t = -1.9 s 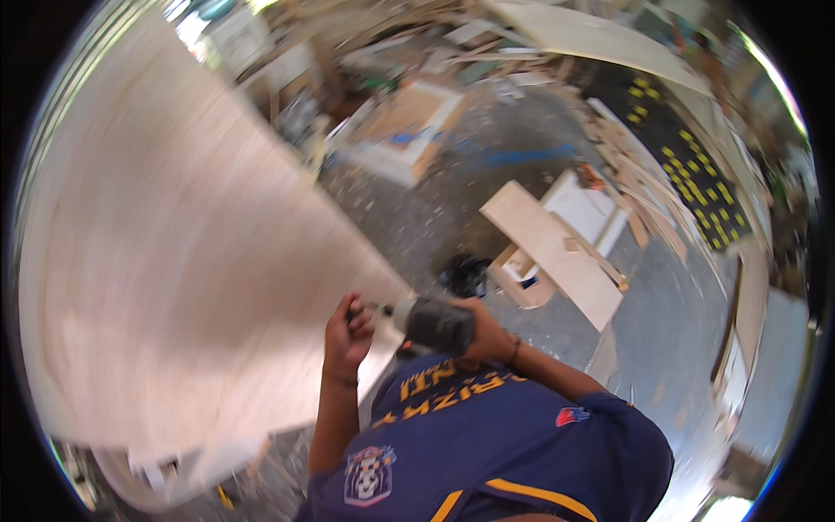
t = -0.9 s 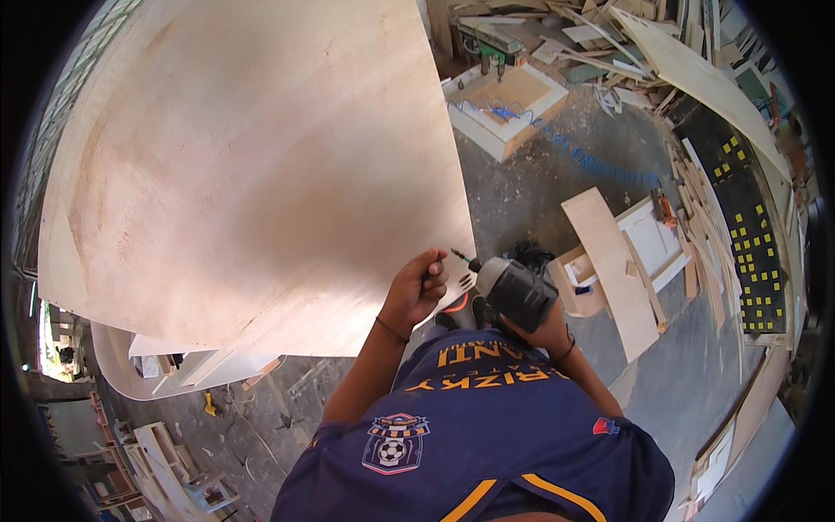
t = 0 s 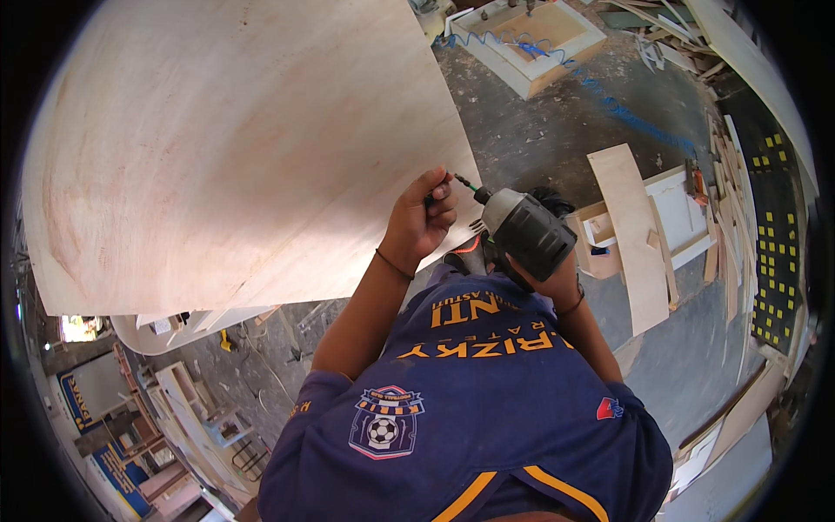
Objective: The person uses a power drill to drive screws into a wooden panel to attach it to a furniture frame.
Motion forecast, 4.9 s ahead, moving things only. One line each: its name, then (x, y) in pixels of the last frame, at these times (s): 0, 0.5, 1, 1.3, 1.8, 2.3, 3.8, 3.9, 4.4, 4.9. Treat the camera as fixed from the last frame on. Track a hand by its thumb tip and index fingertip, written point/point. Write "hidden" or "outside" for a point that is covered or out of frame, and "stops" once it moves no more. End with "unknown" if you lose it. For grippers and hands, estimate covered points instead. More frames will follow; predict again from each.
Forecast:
grey and black cordless drill: (527, 231) (541, 212) (544, 205) (540, 204) (485, 179) stops
handful of black screws: (431, 201) (440, 188) (441, 180) (437, 177) (434, 146) (433, 143) hidden hidden hidden hidden
black screw: (453, 175) (464, 167) (468, 162) (463, 161) (443, 117) stops
left hand: (437, 168)/(444, 178) (451, 162)/(448, 172) (456, 154)/(453, 164) (453, 151)/(446, 165) (431, 116)/(448, 118) (433, 114)/(447, 115) (202, 304)/(201, 315) stops
right hand: (508, 254)/(513, 231) (528, 236)/(529, 211) (535, 229)/(536, 195) (532, 229)/(527, 192) (483, 197)/(490, 150) (476, 188)/(484, 148) stops

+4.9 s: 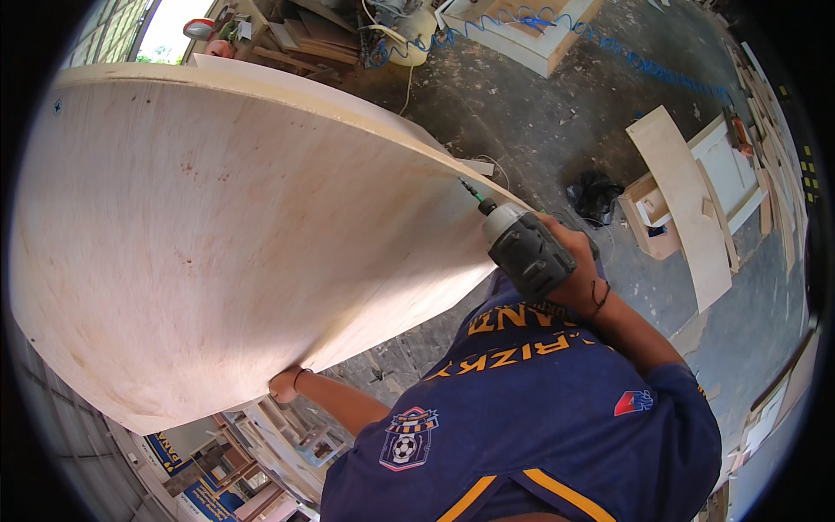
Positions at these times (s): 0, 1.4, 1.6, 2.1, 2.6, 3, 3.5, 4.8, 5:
grey and black cordless drill: (526, 249) (519, 249) (518, 250) (519, 244) (511, 237) (509, 224) (545, 291) (525, 369) (526, 367)
left hand: (279, 372)/(282, 380) (276, 373)/(280, 379) (276, 373)/(280, 380) (277, 373)/(282, 379) (276, 371)/(281, 376) (294, 357)/(298, 354) (434, 310)/(434, 298) (464, 330)/(462, 321) (466, 321)/(466, 313)
right hand: (516, 263)/(520, 220) (516, 255)/(518, 213) (516, 253)/(517, 212) (511, 257)/(517, 209) (511, 249)/(511, 205) (516, 242)/(514, 204) (539, 316)/(539, 302) (519, 385)/(517, 357) (517, 381)/(518, 352)

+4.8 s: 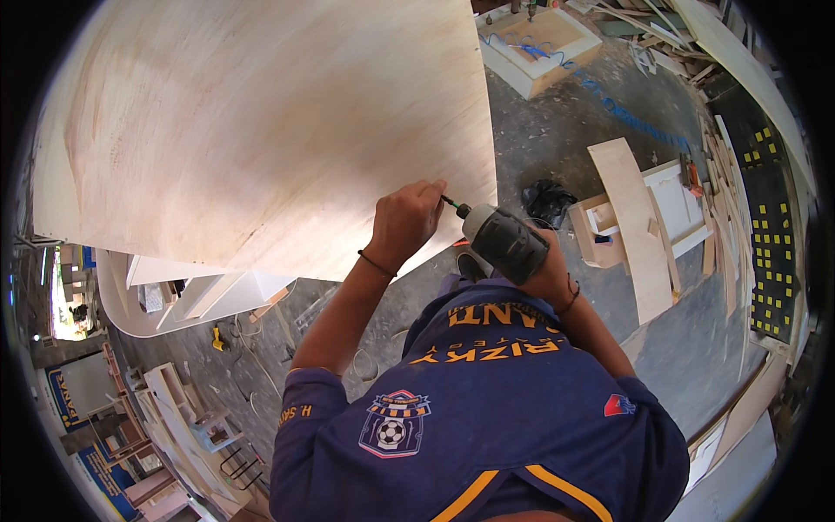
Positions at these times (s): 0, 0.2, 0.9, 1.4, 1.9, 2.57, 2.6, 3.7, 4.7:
grey and black cordless drill: (504, 241) (505, 237) (498, 165) (483, 153) (480, 154) (482, 159) stops
black screw: (441, 196) (449, 187) (451, 110) (440, 103) (436, 100) (438, 104) stops
left hand: (441, 199)/(442, 187) (445, 189)/(448, 177) (241, 100)/(239, 97) (153, 125)/(150, 131) (153, 122)/(149, 130) (150, 130)/(147, 136) (150, 130)/(146, 137) (148, 137)/(144, 139) (147, 139)/(142, 143)
right hand: (495, 263)/(496, 226) (494, 257)/(498, 218) (489, 181)/(492, 148) (475, 167)/(480, 135) stops

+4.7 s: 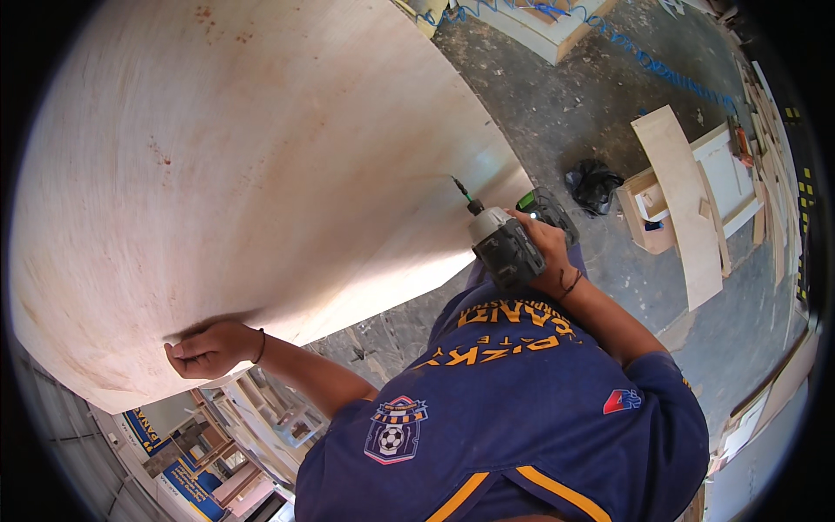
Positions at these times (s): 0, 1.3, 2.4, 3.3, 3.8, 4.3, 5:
grey and black cordless drill: (506, 248) (505, 245) (504, 248) (503, 247) (506, 248) (505, 245) (503, 231)

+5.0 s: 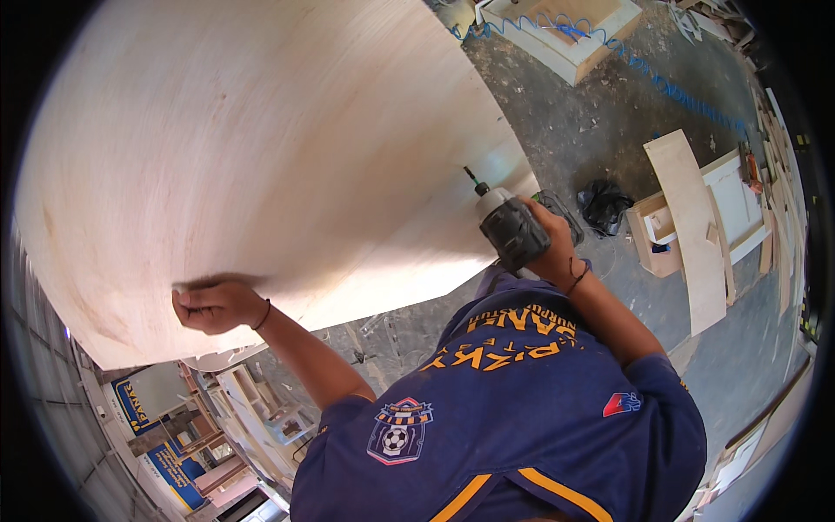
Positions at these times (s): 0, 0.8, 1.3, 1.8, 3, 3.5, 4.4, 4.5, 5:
grey and black cordless drill: (511, 228) (548, 282) (531, 308) (512, 311) (491, 295) (492, 293) (473, 265) (471, 266) (467, 270)
handful of black screws: hidden (426, 286) (437, 291) (428, 294) (410, 271) (421, 265) (426, 234) stops
black screw: hidden hidden hidden hidden (422, 251) (427, 251) (425, 208) stops
left hand: (178, 299)/(176, 291) (423, 270)/(429, 268) (436, 275)/(446, 272) (424, 270)/(433, 276) (409, 252)/(420, 247) (417, 236)/(424, 249) (424, 210)/(436, 205) stops
right hand: (507, 239)/(512, 198) (532, 307)/(535, 280) (517, 331)/(519, 309) (500, 334)/(499, 313) (481, 319)/(475, 296) (481, 318)/(478, 292) (460, 277)/(464, 250) stops

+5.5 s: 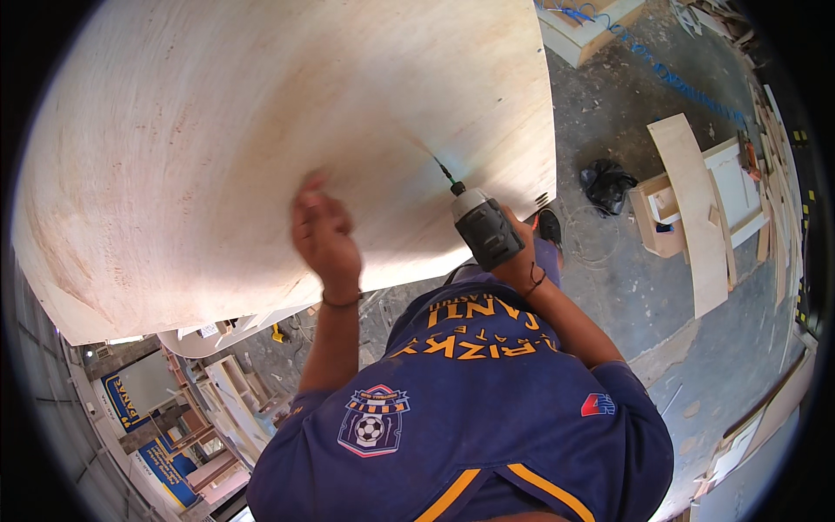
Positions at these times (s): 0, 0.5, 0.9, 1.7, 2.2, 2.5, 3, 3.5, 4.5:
grey and black cordless drill: (485, 228) (487, 229) (485, 230) (485, 231) (485, 229) (483, 229) (483, 230) (494, 219) (516, 289)
left hand: (311, 195)/(319, 175) (134, 298)/(128, 278) (135, 297)/(129, 278) (133, 302)/(125, 283) (133, 303)/(125, 283) (133, 304)/(126, 285) (131, 305)/(125, 287) (142, 294)/(139, 272) (418, 250)/(428, 251)
right hand: (474, 235)/(482, 204) (471, 239)/(480, 205) (470, 240)/(480, 203) (471, 238)/(482, 201) (469, 239)/(483, 200) (472, 236)/(482, 197) (475, 234)/(484, 196) (481, 228)/(490, 190) (511, 315)/(496, 291)

